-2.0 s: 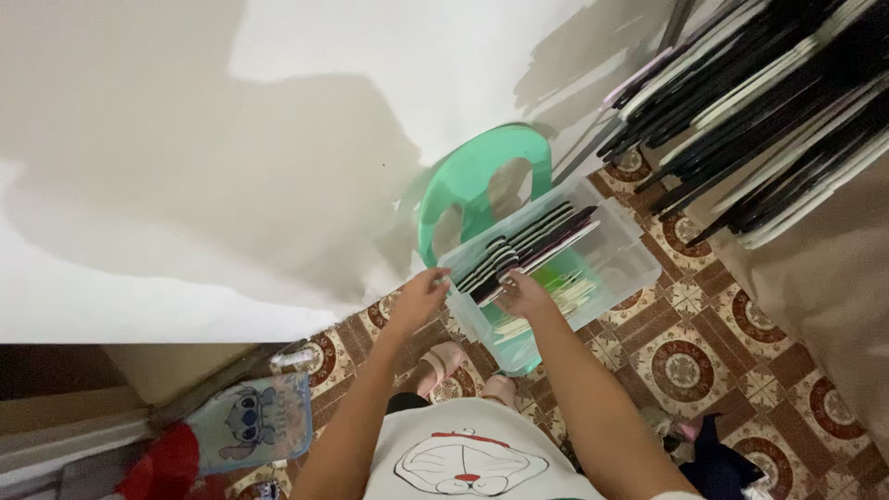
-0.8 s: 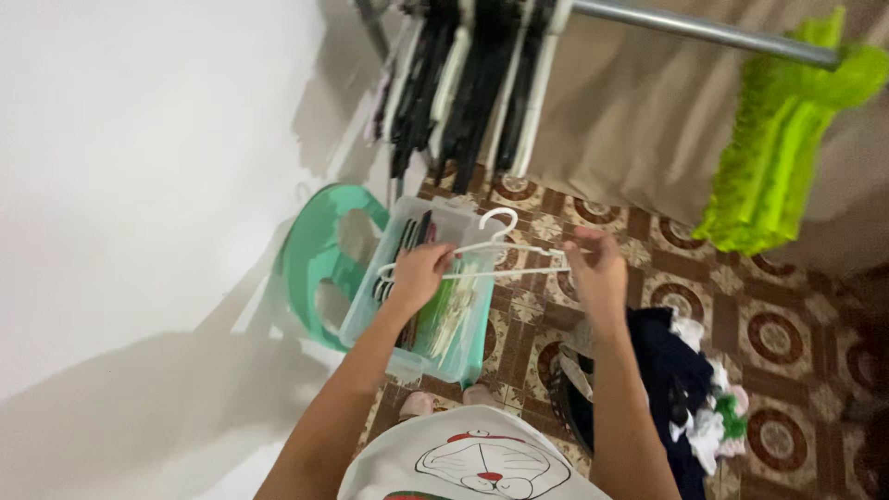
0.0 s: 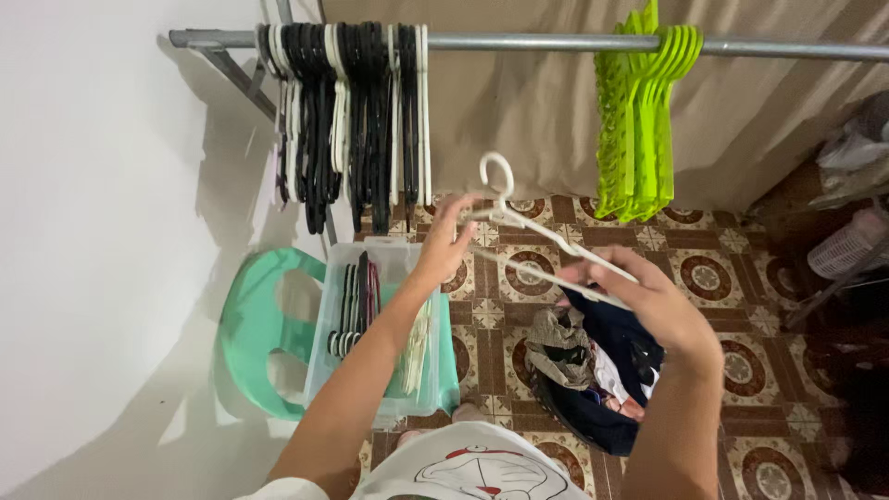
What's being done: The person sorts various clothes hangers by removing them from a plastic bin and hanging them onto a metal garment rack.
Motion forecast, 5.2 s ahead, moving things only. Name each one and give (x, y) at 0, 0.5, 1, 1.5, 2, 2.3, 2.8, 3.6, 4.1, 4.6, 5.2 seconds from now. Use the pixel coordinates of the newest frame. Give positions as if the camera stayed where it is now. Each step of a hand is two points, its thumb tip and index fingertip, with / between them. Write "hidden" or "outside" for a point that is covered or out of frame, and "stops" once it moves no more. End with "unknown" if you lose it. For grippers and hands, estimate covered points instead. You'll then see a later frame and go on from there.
white plastic hanger: (535, 250) (481, 117) (448, 118) (416, 124) stops
maroon plastic hanger: (364, 301) (364, 301) (364, 301) (364, 301) (364, 301) (364, 301) (367, 304) (406, 287) (482, 275) (534, 250) (486, 120)
left hand: (478, 224)/(481, 197) (431, 265)/(425, 240) (383, 279)/(379, 264) (359, 302)/(353, 288) (345, 345)/(338, 334) (338, 383)/(331, 372) (337, 388)/(330, 376) (370, 325)/(369, 324) (420, 289)/(423, 290) (477, 232)/(475, 198) (428, 273)/(415, 241)
right hand: (595, 270)/(575, 272) (489, 165)/(499, 156) (452, 180)/(462, 140) (408, 197)/(418, 137) (387, 305)/(390, 298) (373, 337)/(375, 341) (376, 312)/(375, 319) (427, 259)/(410, 265) (566, 259)/(582, 240) (650, 247)/(614, 256) (486, 164)/(487, 170)

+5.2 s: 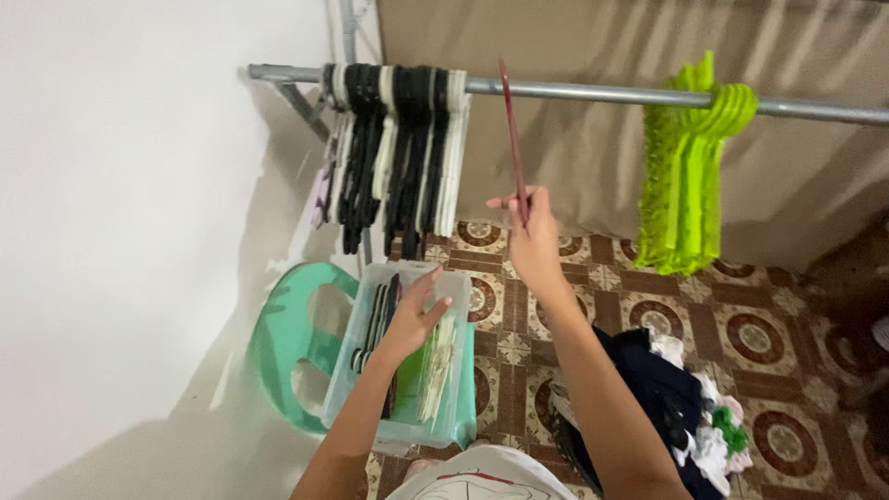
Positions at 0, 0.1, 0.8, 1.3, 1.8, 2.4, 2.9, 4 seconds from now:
maroon plastic hanger: (517, 156) (505, 149) (473, 158) stops
thin mauve hanger: hidden hidden hidden hidden (400, 311) (405, 316) (408, 310) (539, 319)
left hand: (449, 297)/(439, 265) (438, 302)/(429, 271) (419, 315)/(412, 292) (377, 322)/(366, 305) (353, 379)/(339, 364) (366, 403)/(357, 391) (379, 391)/(371, 376) (495, 322)/(500, 331)
right hand: (513, 197)/(514, 203) (498, 193)/(500, 196) (457, 222)/(480, 200) (431, 278)/(431, 271) (391, 334)/(393, 330) (385, 357)/(384, 360) (404, 323)/(407, 318) (672, 310)/(685, 290)

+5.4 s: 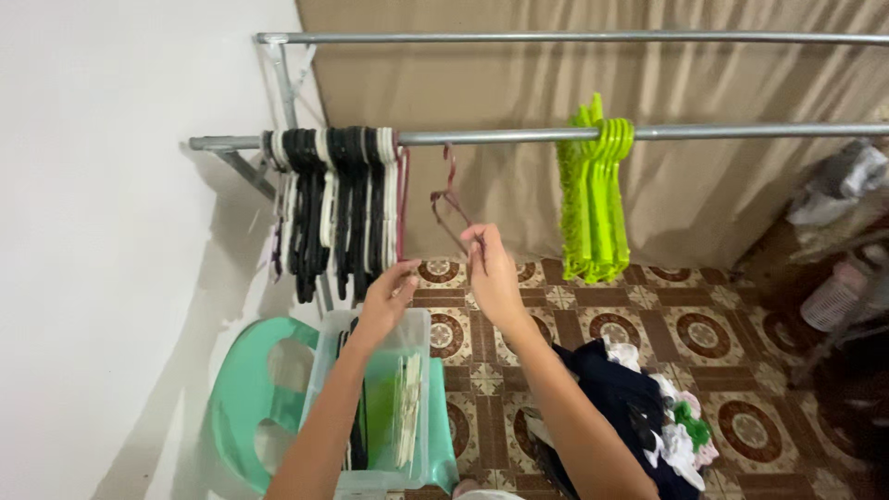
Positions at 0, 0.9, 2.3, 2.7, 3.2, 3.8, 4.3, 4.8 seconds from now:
thin mauve hanger: (456, 222) (414, 199) stops
curved black hanger: (358, 417) (358, 417) (357, 370) (345, 368) (379, 358) (493, 332) (546, 295) (476, 219)
left hand: (417, 280)/(418, 264) (368, 320)/(368, 305) (334, 457)/(328, 446) (352, 424)/(319, 399) (360, 380)/(350, 375) (432, 327)/(433, 327) (477, 271)/(481, 273) (461, 273)/(457, 240)
right hand: (473, 244)/(468, 235) (411, 254)/(421, 222) (355, 381)/(356, 390) (365, 335)/(354, 348) (444, 314)/(438, 312) (578, 335)/(587, 314) (617, 312)/(616, 316) (483, 251)/(495, 244)

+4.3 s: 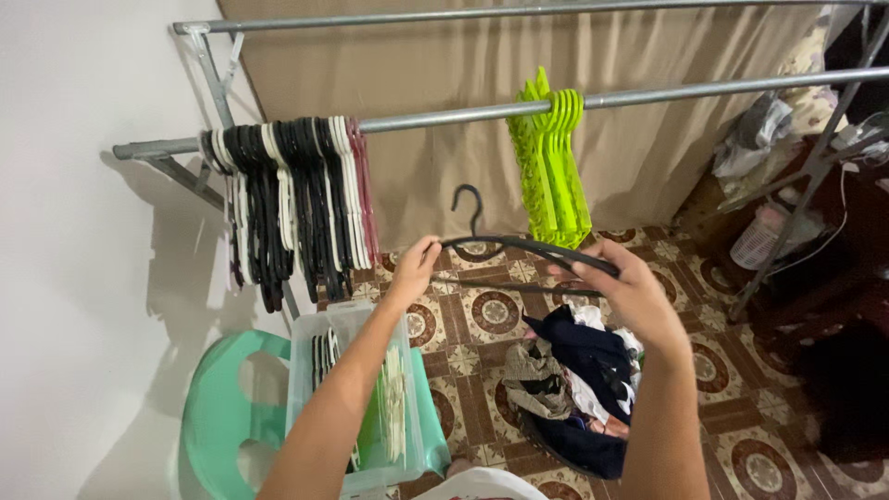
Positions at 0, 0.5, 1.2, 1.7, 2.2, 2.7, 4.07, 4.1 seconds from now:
curved black hanger: (507, 260) (433, 192) (388, 194) stops
white plastic hanger: hidden hidden (340, 389) (340, 389) (340, 389) (334, 381) (441, 309) (444, 306)
left hand: (439, 247)/(442, 248) (424, 249)/(416, 217) (382, 273)/(368, 248) (327, 349)/(326, 337) (312, 450)/(309, 442) (318, 442)/(314, 433) (392, 329)/(400, 336) (394, 326)/(403, 333)
right hand: (574, 264)/(573, 268) (443, 223)/(453, 215) (389, 232)/(398, 218) (362, 315)/(362, 309) (346, 391)/(351, 393) (342, 377)/(344, 384) (522, 261)/(522, 255) (527, 262)/(525, 258)

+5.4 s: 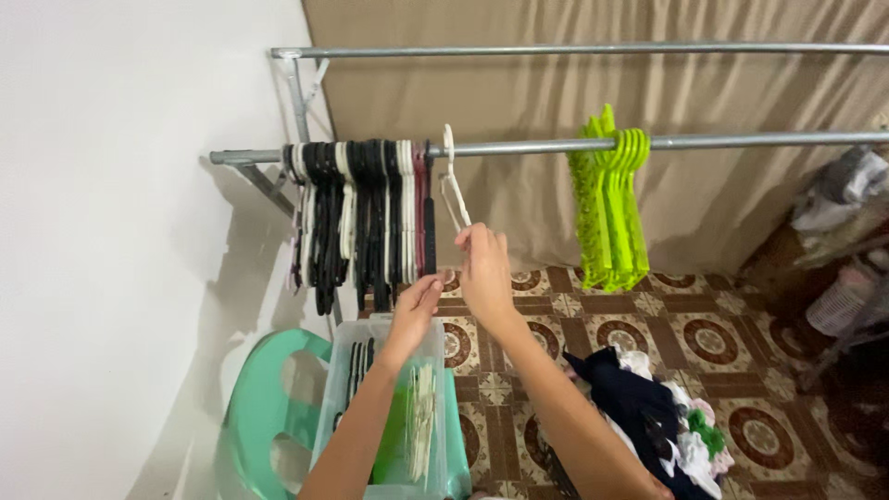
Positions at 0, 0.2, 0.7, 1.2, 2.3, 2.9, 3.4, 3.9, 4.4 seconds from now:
black plastic hanger: hidden hidden (362, 379) (362, 379) (355, 378) (362, 380) (472, 339) (524, 297) (497, 218)
left hand: (439, 283)/(448, 277) (426, 292)/(437, 287) (416, 307)/(427, 301) (355, 395)/(359, 388) (350, 456)/(346, 449) (360, 394)/(359, 394) (425, 349)/(429, 354) (479, 303)/(470, 285) (493, 299)/(478, 274)
right hand: (474, 260)/(464, 240) (463, 254)/(452, 238) (446, 293)/(450, 246) (413, 360)/(410, 352) (363, 376)/(362, 388) (410, 328)/(404, 330) (553, 308)/(553, 290) (596, 312)/(578, 304) (523, 269)/(508, 252)

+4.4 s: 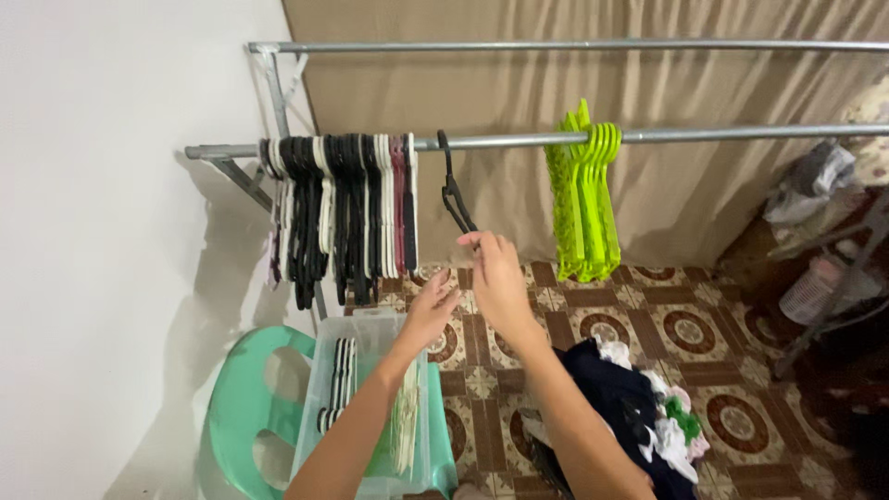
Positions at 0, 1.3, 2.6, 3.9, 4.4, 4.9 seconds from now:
black plastic hanger: (458, 208) (427, 203) stops
white plastic hanger: (353, 378) (353, 378) (349, 381) (457, 337) (540, 271) (487, 189)
left hand: (459, 290)/(446, 266) (373, 351)/(364, 337) (331, 467)/(326, 458) (420, 345)/(423, 352) (483, 274)/(473, 256) (463, 282)/(463, 265)
right hand: (481, 257)/(467, 241) (414, 312)/(431, 267) (344, 394)/(343, 400) (541, 303)/(540, 291) (581, 282)/(563, 264) (489, 220)/(482, 208)

